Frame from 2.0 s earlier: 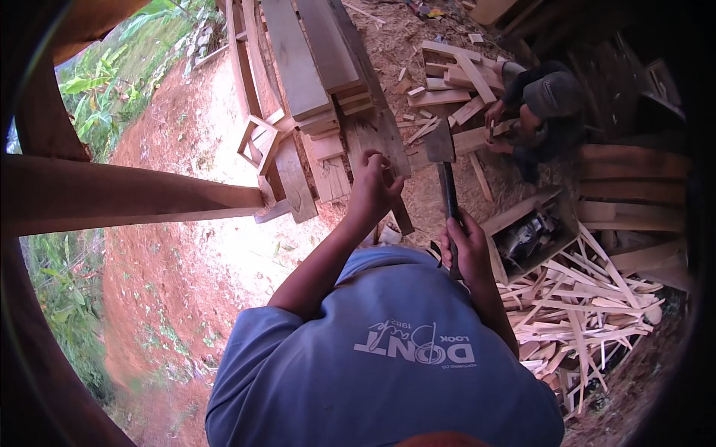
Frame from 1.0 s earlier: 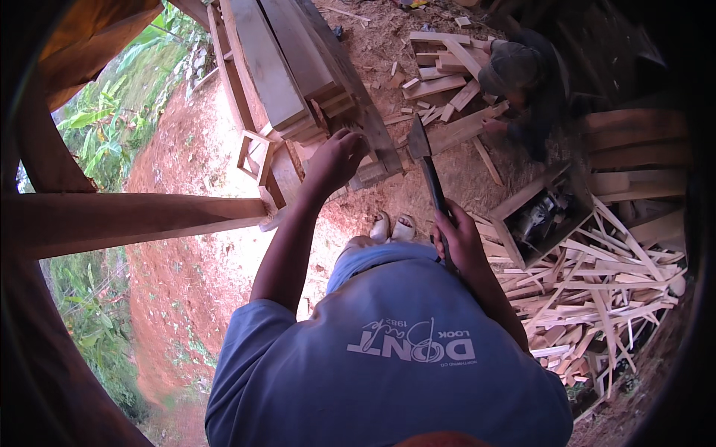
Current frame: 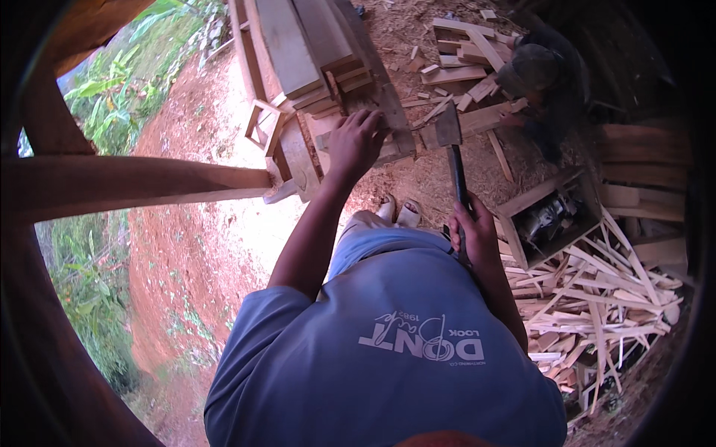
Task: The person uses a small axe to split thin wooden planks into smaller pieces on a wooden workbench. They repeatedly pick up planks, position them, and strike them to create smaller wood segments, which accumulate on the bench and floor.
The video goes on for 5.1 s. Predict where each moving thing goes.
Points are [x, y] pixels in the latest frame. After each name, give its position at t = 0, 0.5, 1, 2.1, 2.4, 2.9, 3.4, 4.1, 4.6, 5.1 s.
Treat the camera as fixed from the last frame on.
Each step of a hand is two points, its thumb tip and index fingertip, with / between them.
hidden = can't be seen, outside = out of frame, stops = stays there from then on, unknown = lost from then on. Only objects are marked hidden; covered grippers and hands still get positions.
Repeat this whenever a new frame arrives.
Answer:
small axe with black handle: [454, 156] [448, 158] [438, 127] [415, 94] [416, 109] [386, 68] [366, 79] [365, 83] [393, 89] [412, 120]
right hand: [456, 203]/[451, 196] [453, 200]/[451, 206] [447, 175]/[454, 180] [436, 152]/[451, 164] [433, 160]/[444, 169] [399, 119]/[401, 99] [390, 116]/[394, 99] [389, 122]/[394, 101] [407, 130]/[416, 125] [432, 170]/[444, 172]

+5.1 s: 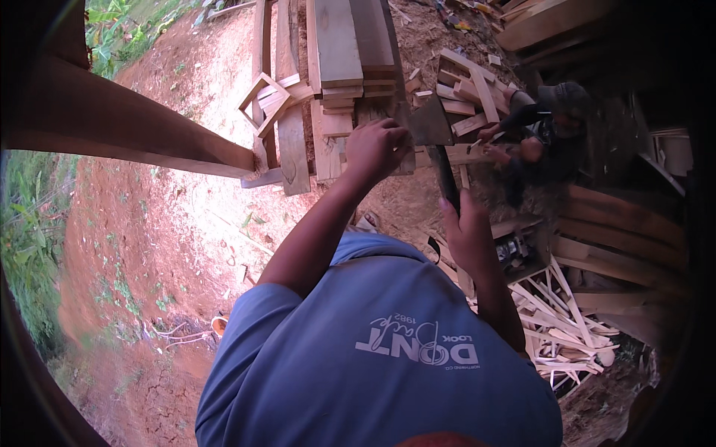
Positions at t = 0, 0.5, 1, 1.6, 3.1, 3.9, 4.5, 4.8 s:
small axe with black handle: [436, 150] [431, 153] [441, 126] [434, 146] [431, 165] [422, 163] stops
left hand: [407, 148]/[403, 142] [409, 150]/[405, 141] [410, 147]/[407, 136] [407, 149]/[401, 139] [406, 135]/[408, 132] [403, 134]/[407, 132] stops
right hand: [443, 200]/[450, 204] [439, 201]/[448, 206] [445, 185]/[449, 194] [438, 194]/[444, 206] [428, 206]/[429, 220] [415, 204]/[412, 217] stops

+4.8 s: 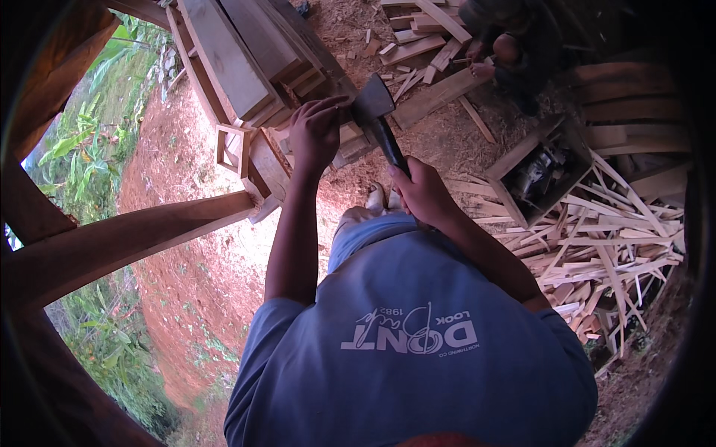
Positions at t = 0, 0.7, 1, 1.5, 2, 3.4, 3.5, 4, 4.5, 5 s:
small axe with black handle: [380, 125] [381, 109] [369, 121] [376, 117] [374, 116] [386, 115] [384, 115] [379, 100] [375, 111] [372, 110]
left hand: [341, 113]/[348, 105] [343, 114]/[348, 110] [345, 120]/[349, 118] [352, 122]/[352, 119] [354, 122]/[354, 119] [354, 111]/[348, 104] [353, 111]/[349, 107] [355, 108]/[354, 105] stops
right hand: [390, 168]/[398, 180] [400, 157]/[412, 163] [398, 168]/[413, 168] [403, 164]/[416, 162] [403, 165]/[416, 162] [405, 164]/[417, 169] [403, 164]/[416, 169] [401, 153]/[414, 153] [399, 158]/[411, 154] [395, 156]/[410, 159]

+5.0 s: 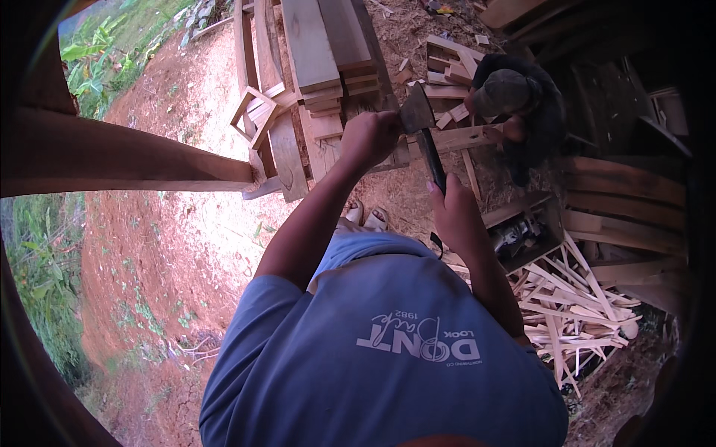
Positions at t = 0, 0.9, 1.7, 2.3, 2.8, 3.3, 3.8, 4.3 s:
small axe with black handle: [424, 136] [432, 129] [435, 135] [426, 126] [435, 120] [438, 122] [440, 120] [439, 114]
left hand: [399, 127]/[399, 126] [403, 129]/[404, 126] [393, 140]/[403, 122] [392, 134]/[411, 112] stops
right hand: [430, 183]/[439, 190] [436, 181]/[446, 186] [439, 185]/[450, 190] [436, 176]/[448, 179] [439, 173]/[449, 176] [441, 179]/[453, 183] [440, 175]/[451, 176] [439, 170]/[449, 171]

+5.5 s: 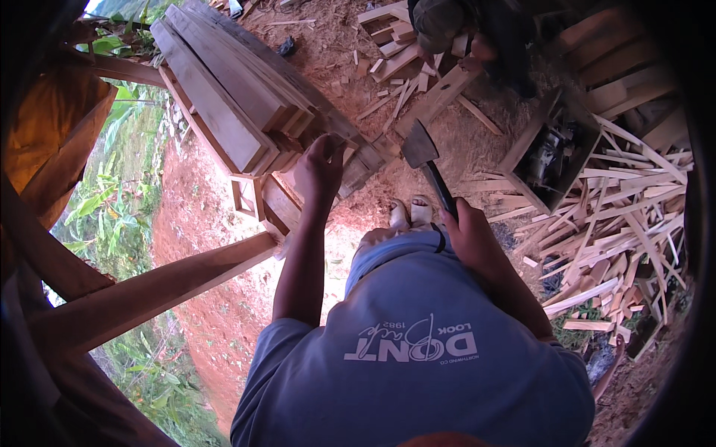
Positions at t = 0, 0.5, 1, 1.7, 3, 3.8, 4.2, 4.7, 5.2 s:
small axe with black handle: [431, 171] [413, 166] [357, 128] [350, 123] [338, 124] [340, 134] [347, 123] [329, 123] [347, 108]
left hand: [343, 146]/[331, 138] [344, 143]/[327, 134] [350, 140]/[337, 130] [357, 138]/[353, 133] [361, 145]/[361, 143] [359, 139]/[357, 143] [362, 149]/[361, 144] [365, 149]/[362, 144] [363, 138]/[362, 139]
right hand: [444, 210]/[449, 214] [430, 205]/[440, 209] [391, 175]/[404, 168] [389, 145]/[405, 148] [381, 136]/[407, 134] [383, 145]/[408, 145] [386, 129]/[413, 129] [370, 133]/[397, 135] [387, 141]/[408, 135]

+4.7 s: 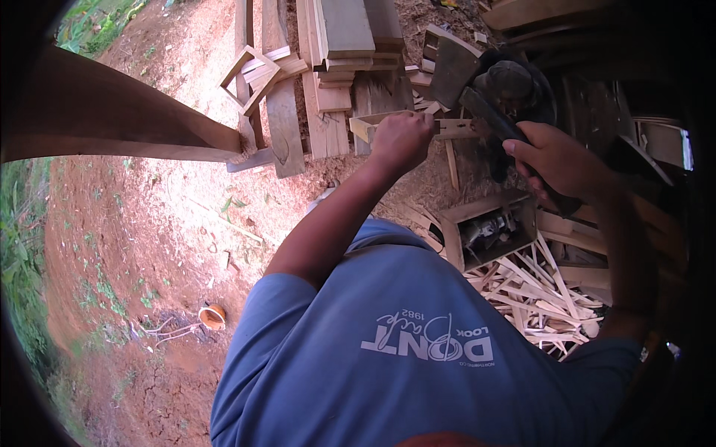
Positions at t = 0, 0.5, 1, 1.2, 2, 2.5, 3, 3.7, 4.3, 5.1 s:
small axe with black handle: [479, 105] [484, 106] [461, 124] [479, 111] [476, 114] [486, 116] [475, 124] [466, 168] [476, 148] [442, 154]
small rectangular wooden frame: [380, 130] [383, 125] [382, 121] [382, 121] [381, 122] [380, 122] [382, 122] [383, 125] [387, 122] [355, 133]
left hand: [424, 132]/[422, 126] [431, 123]/[426, 122] [426, 117]/[418, 118] [425, 116]/[418, 115] [423, 117]/[418, 119] [424, 120]/[417, 118] [428, 117]/[416, 117] [425, 131]/[423, 118] [422, 125]/[407, 110] [392, 137]/[378, 129]
right hand: [509, 145]/[525, 164] [499, 156]/[505, 163] [465, 172]/[472, 180] [476, 164]/[481, 175] [473, 172]/[479, 179] [477, 171]/[485, 176] [468, 175]/[481, 174] [460, 206]/[460, 214] [468, 190]/[467, 201] [433, 189]/[436, 195]

